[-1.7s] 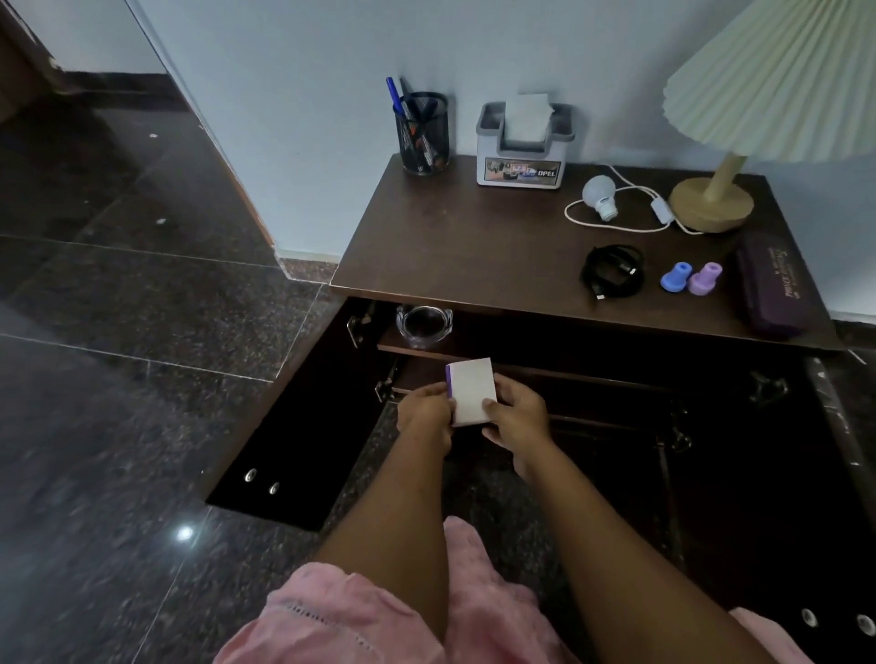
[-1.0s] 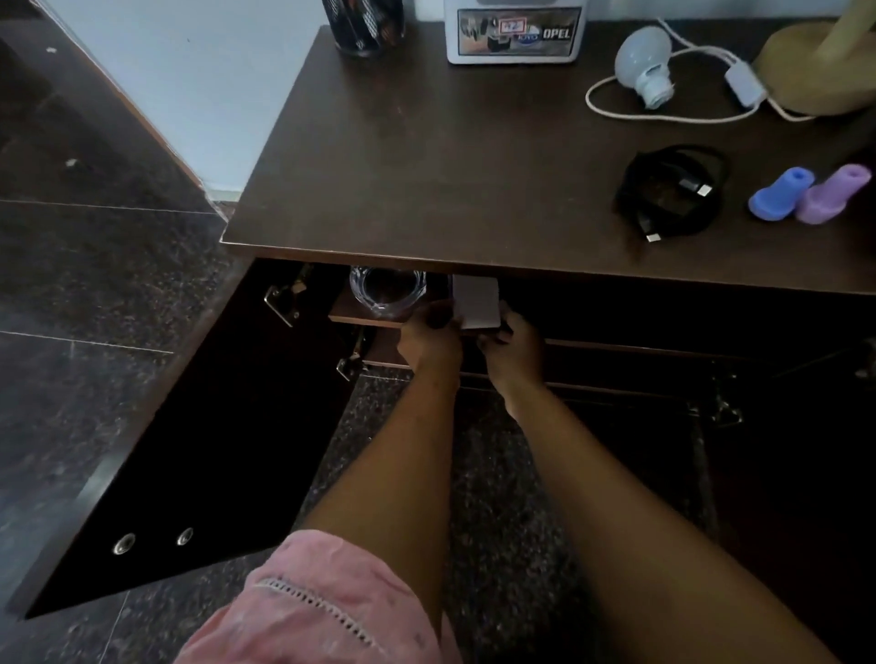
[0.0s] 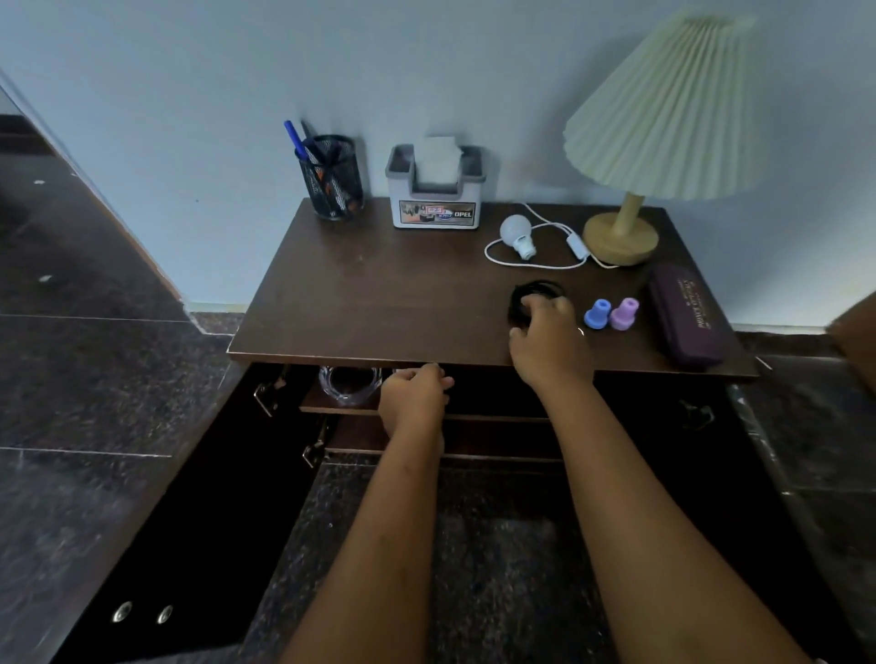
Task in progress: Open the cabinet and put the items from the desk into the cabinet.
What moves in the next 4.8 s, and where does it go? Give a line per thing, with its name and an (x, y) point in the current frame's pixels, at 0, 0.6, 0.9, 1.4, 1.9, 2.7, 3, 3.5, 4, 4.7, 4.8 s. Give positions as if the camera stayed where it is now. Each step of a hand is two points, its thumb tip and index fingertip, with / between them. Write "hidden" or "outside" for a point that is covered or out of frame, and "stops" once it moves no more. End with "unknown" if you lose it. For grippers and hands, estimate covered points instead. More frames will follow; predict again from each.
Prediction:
coiled black cable: (535, 300) (473, 370) (461, 435) (473, 396) (475, 396) (462, 394) (456, 393) (456, 393) hidden hidden hidden
small pink plastic cap: (624, 315) (624, 315) (624, 315) (624, 315) (624, 315) (624, 315) (624, 315) (624, 315) (624, 315) (608, 319) (608, 324)
left hand: (434, 367)/(444, 371) (457, 379)/(453, 376) (440, 437)/(435, 431) (468, 422)/(449, 389) (465, 433)/(445, 390) (452, 422)/(439, 383) (442, 438)/(424, 393) (439, 443)/(432, 391) (491, 448)/(481, 443) (598, 324)/(603, 291) (599, 326)/(605, 306)
right hand: (516, 329)/(520, 307) (512, 388)/(491, 385) (482, 437)/(483, 428) (499, 412)/(499, 400) (496, 396)/(510, 380) (477, 423)/(483, 378) (477, 428)/(476, 384) (482, 439)/(475, 384) (568, 380)/(544, 371) (612, 318)/(609, 300) (615, 317)/(605, 308)

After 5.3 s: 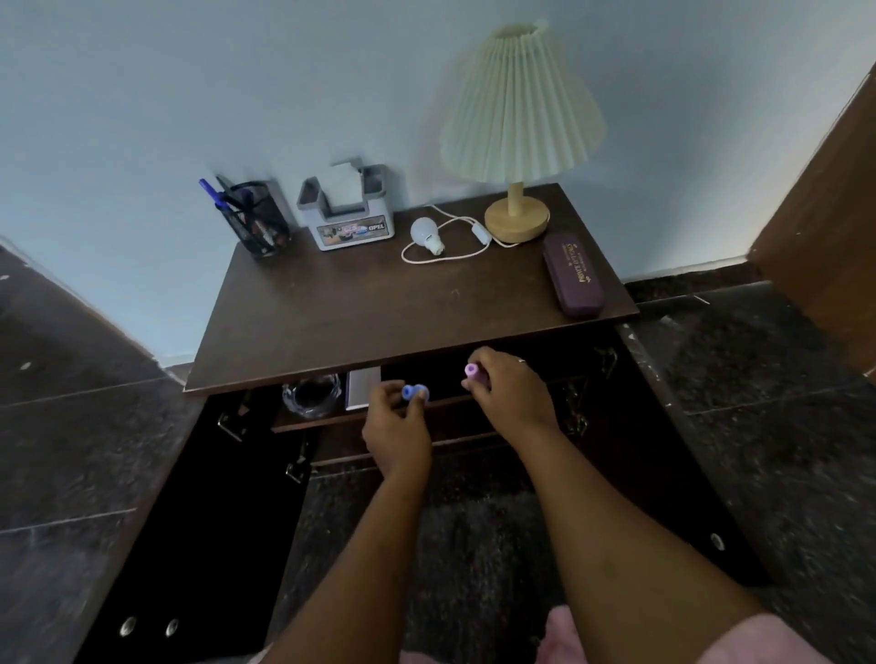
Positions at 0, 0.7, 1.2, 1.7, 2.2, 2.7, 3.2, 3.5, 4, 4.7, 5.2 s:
small blue plastic cap: (413, 393) (455, 385) (452, 377) stops
small pink plastic cap: (474, 372) (485, 390) (476, 375) (468, 371) stops
white light bulb: (427, 234) (427, 234) (427, 234) (427, 234) (427, 234) (423, 232) (426, 306) (462, 363) (519, 362) (558, 347) (560, 346)
left hand: (420, 389)/(406, 386) (456, 383)/(442, 373) (447, 379)/(437, 369) (436, 390)/(427, 383) (397, 278)/(394, 261) (394, 278)/(387, 267) (413, 299)/(421, 299) (457, 352)/(456, 351) (522, 392)/(508, 364) (531, 389)/(530, 381) (527, 390)/(526, 392)
right hand: (466, 376)/(472, 372) (484, 383)/(480, 381) (477, 375)/(471, 364) (465, 373)/(462, 370) (431, 278)/(428, 263) (429, 239)/(439, 220) (430, 320)/(436, 298) (458, 380)/(460, 361) (519, 369)/(527, 370) (554, 356)/(570, 350) (557, 356)/(565, 351)

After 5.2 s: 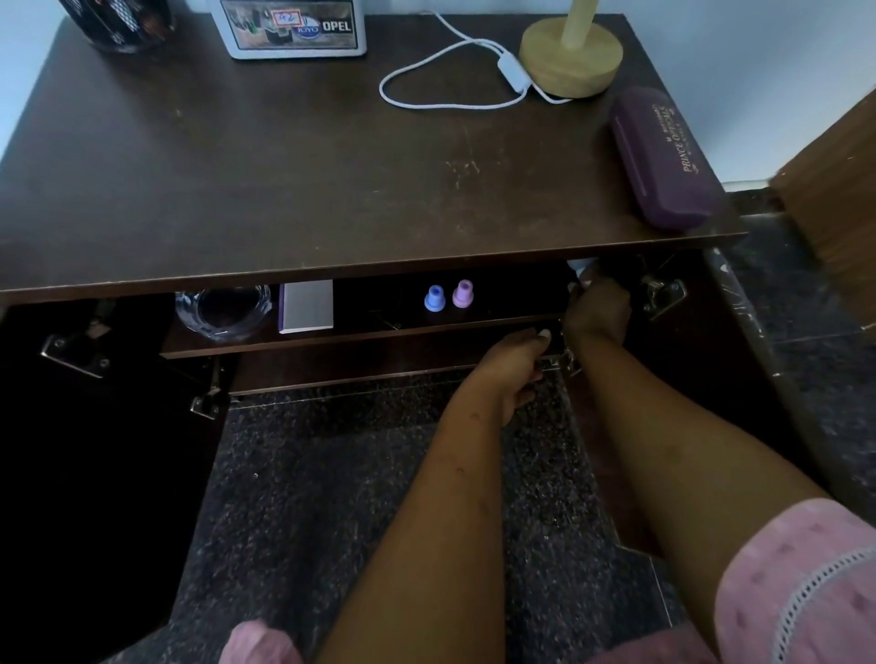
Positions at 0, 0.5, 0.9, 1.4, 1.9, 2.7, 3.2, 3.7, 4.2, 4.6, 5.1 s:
purple glasses case: (665, 156) (665, 156) (665, 156) (666, 144) (506, 285) (538, 295) (521, 283) stops
dark brown cabinet door: (725, 404) (725, 404) (725, 404) (725, 404) (725, 404) (725, 404) (725, 404) (725, 404) (725, 404) (745, 430) (684, 428)
left hand: (550, 330)/(538, 329) (541, 309)/(543, 315) (528, 323)/(518, 326) (581, 291)/(585, 296) (541, 307)/(534, 295) (550, 337)/(530, 318) (529, 318)/(519, 300) (521, 338)/(520, 326) (566, 421)/(545, 394) (818, 591)/(756, 515) (673, 599)/(643, 531)
right hand: (579, 283)/(587, 277) (570, 303)/(581, 287) (595, 279)/(588, 273) (631, 198)/(644, 163) (511, 372)/(526, 293) (531, 324)/(560, 321) (505, 294)/(543, 284) (505, 317)/(552, 299) (592, 366)/(610, 327) (764, 492)/(842, 463) (694, 510)/(681, 480)

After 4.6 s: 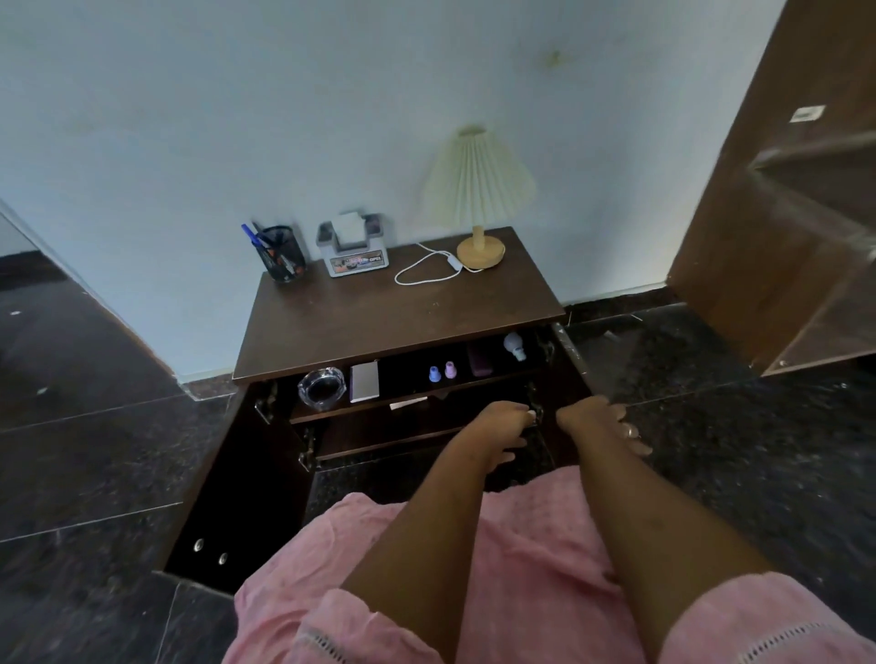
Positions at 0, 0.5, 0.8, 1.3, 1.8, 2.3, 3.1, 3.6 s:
dark brown cabinet door: (582, 404) (553, 408) (524, 414) (488, 386) (486, 370) (477, 369) (452, 379) (452, 379)
dark brown cabinet door: (239, 486) (239, 486) (239, 486) (239, 486) (239, 486) (239, 486) (260, 465) (310, 464)
left hand: (532, 413)/(533, 407) (511, 447)/(513, 438) (490, 463)/(498, 450) (449, 410)/(436, 396) (433, 395)/(416, 370) (417, 390)/(407, 373) (202, 469)/(221, 499) (280, 436)/(316, 454)
right hand: (561, 413)/(606, 402) (544, 433)/(550, 431) (509, 430)/(511, 450) (444, 414)/(438, 420) (417, 382)/(418, 383) (409, 388)/(414, 375) (199, 489)/(226, 479) (280, 446)/(285, 454)

